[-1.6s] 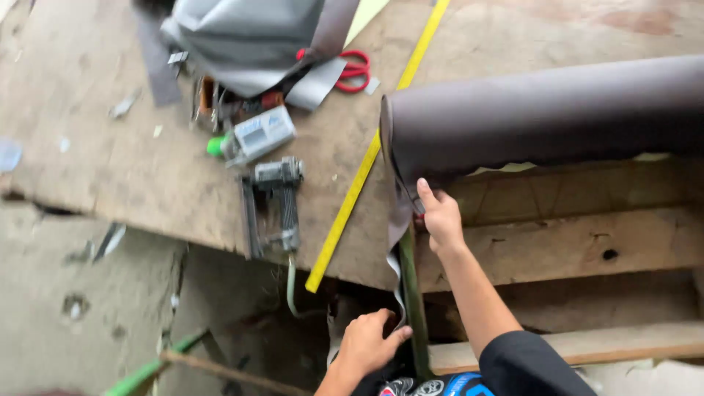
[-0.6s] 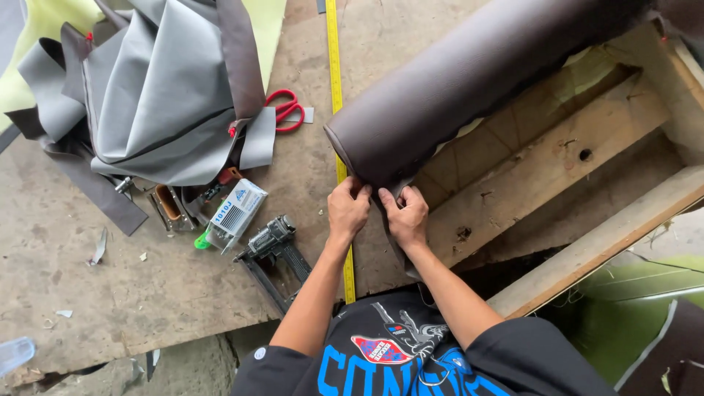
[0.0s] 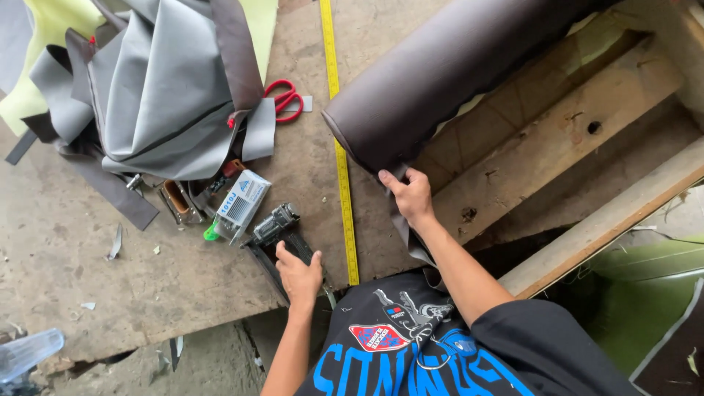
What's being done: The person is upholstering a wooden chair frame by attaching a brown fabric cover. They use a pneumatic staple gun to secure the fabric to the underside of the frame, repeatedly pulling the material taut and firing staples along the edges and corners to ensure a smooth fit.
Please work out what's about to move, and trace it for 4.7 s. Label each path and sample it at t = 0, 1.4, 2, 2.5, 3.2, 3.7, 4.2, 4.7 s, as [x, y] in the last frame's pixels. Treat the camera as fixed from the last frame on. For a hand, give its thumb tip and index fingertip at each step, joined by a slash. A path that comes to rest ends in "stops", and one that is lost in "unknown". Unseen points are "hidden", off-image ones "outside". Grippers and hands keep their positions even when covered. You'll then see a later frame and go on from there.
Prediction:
pneumatic staple gun: [280, 244] [346, 205] [339, 213] [375, 231] [390, 215] [391, 215] [399, 203] [399, 198]
wooden chair frame with brown cover: [528, 132] [534, 128] [540, 129] [532, 115] [512, 110] [515, 108] [514, 115] [512, 121]
left hand: [317, 255]/[282, 243] [341, 219]/[339, 208] [364, 233]/[356, 238] [401, 236]/[393, 217] [419, 213]/[411, 200] [425, 213]/[415, 201] [434, 204]/[423, 192] [429, 200]/[422, 192]
right hand: [381, 174]/[390, 184] [382, 182]/[398, 193] [384, 173]/[398, 186] [390, 176]/[401, 184] [389, 178]/[388, 183] [387, 170]/[391, 178] [389, 181]/[386, 181] [384, 186]/[388, 198]

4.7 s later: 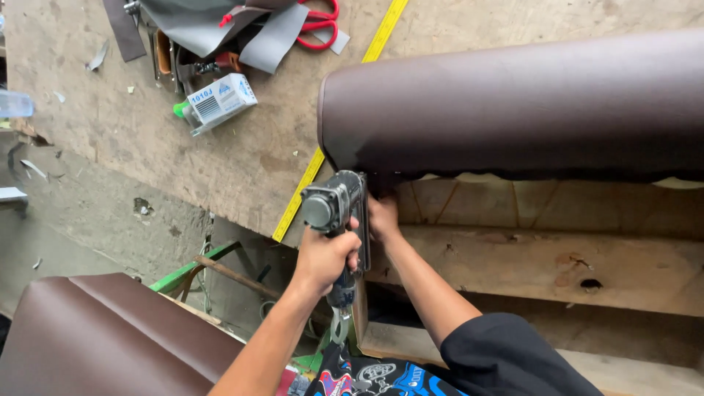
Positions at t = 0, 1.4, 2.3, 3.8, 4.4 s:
pneumatic staple gun: [336, 218] [254, 173] [258, 181] stops
wooden chair frame with brown cover: [523, 215] [513, 235] [520, 235] [435, 277] [477, 271]
left hand: [357, 243]/[359, 228] [276, 192]/[253, 159] [344, 270]/[337, 251] [333, 342]/[323, 342] [315, 236]/[314, 225]
right hand: [358, 181]/[356, 193] [434, 357]/[439, 353] [484, 345]/[479, 331] [307, 267]/[339, 280] [333, 267]/[354, 278]

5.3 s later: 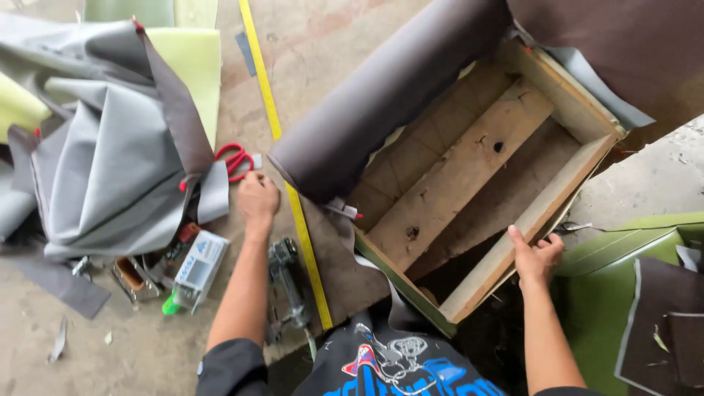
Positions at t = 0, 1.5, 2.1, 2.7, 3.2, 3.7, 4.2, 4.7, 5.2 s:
wooden chair frame with brown cover: [445, 160] [444, 132] [436, 169] [434, 182] [440, 174] [442, 175] [440, 179] [437, 170] [439, 152]
left hand: [270, 179]/[265, 180] [364, 229]/[337, 218] [411, 270]/[400, 257] [425, 269]/[437, 247] [427, 262]/[421, 258] [430, 253]/[422, 257] [440, 256]/[423, 257] [434, 252]/[426, 254] [416, 292]/[399, 291]
right hand: [510, 229]/[554, 236] [501, 171]/[507, 168] [453, 271]/[474, 266] [446, 279]/[472, 265] [453, 267]/[467, 262] [455, 252]/[473, 257] [436, 267]/[458, 250] [440, 254]/[461, 250] [434, 224]/[460, 227]

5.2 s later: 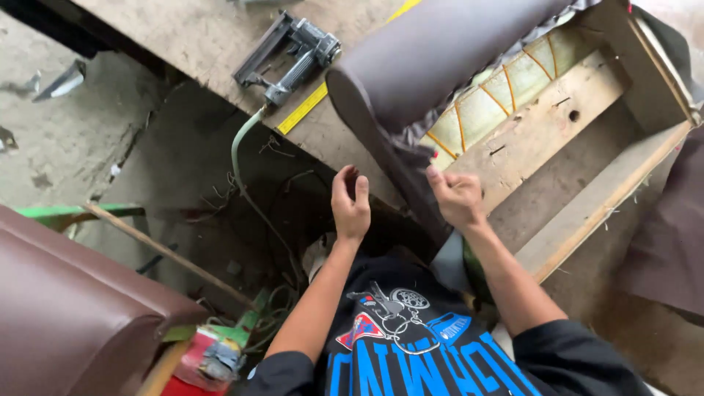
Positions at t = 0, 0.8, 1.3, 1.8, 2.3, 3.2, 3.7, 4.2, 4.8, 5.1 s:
wooden chair frame with brown cover: [512, 126] [507, 96] [500, 86] [490, 93] [498, 98] [499, 95] [503, 92] [507, 96] [496, 98] [493, 95]
left hand: [364, 178]/[354, 165] [347, 96]/[357, 99] [333, 72]/[319, 52] [406, 181]/[376, 165] [345, 121]/[356, 121] [367, 167]/[376, 175] [377, 153]/[367, 156] [376, 152]/[363, 155] [384, 166]/[373, 159] [368, 177]/[366, 182]
right hand: [432, 171]/[443, 198] [430, 134]/[436, 159] [403, 143]/[421, 165] [397, 144]/[399, 165] [410, 143]/[411, 164] [403, 146]/[405, 166] [401, 144]/[399, 160] [397, 141]/[396, 158] [392, 146]/[382, 143] [378, 172]/[386, 140]

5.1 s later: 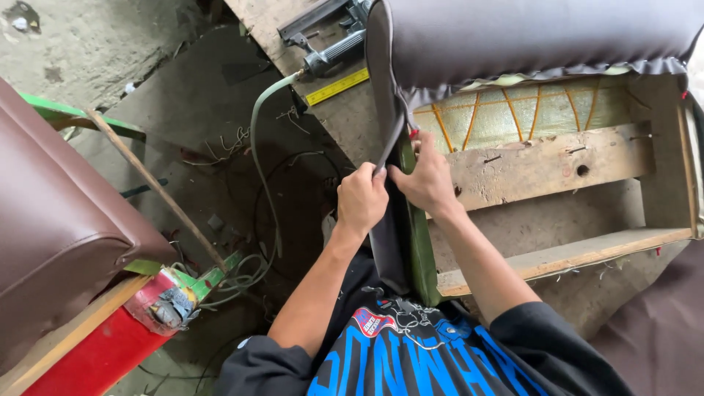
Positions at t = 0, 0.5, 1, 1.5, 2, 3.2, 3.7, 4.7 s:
pneumatic staple gun: [327, 36] [327, 36] [327, 36] [327, 36] [327, 36] [327, 36] [327, 36] [336, 14]
wooden chair frame with brown cover: [533, 132] [532, 133] [533, 134] [531, 134] [534, 131] [535, 134] [530, 133] [530, 150]
left hand: [382, 173]/[378, 177] [381, 173]/[378, 181] [383, 173]/[379, 184] [396, 178]/[386, 191] [428, 208]/[405, 205] [423, 226]/[422, 229] [426, 221]/[425, 224] [343, 42]/[333, 7]
right hand: [393, 170]/[412, 141] [394, 160]/[407, 148] [394, 160]/[408, 148] [405, 143]/[415, 139] [405, 142]/[411, 158] [408, 138]/[416, 169] [406, 135]/[407, 157] [408, 160]/[408, 181]

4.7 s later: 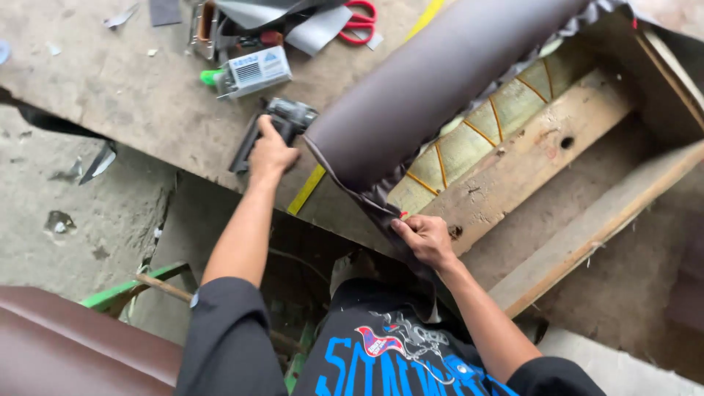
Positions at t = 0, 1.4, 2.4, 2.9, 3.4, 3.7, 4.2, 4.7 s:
pneumatic staple gun: [273, 132] [370, 262] [320, 257] [258, 177] stops
wooden chair frame with brown cover: [506, 143] [499, 151] [504, 153] [497, 160] [490, 158] [493, 151] [510, 143] [510, 141]
left hand: [291, 147]/[268, 125] [383, 292]/[387, 287] [341, 283]/[337, 280] [283, 190]/[258, 166] [311, 130]/[321, 126] [329, 140]/[326, 137] [407, 272]/[393, 272] [410, 288]/[404, 298]
right hand: [397, 221]/[407, 236] [392, 218]/[402, 235] [393, 218]/[403, 232] [548, 293]/[566, 304] [491, 271]/[498, 278] [460, 271]/[474, 284] [410, 269]/[414, 252] [409, 259]/[415, 251]

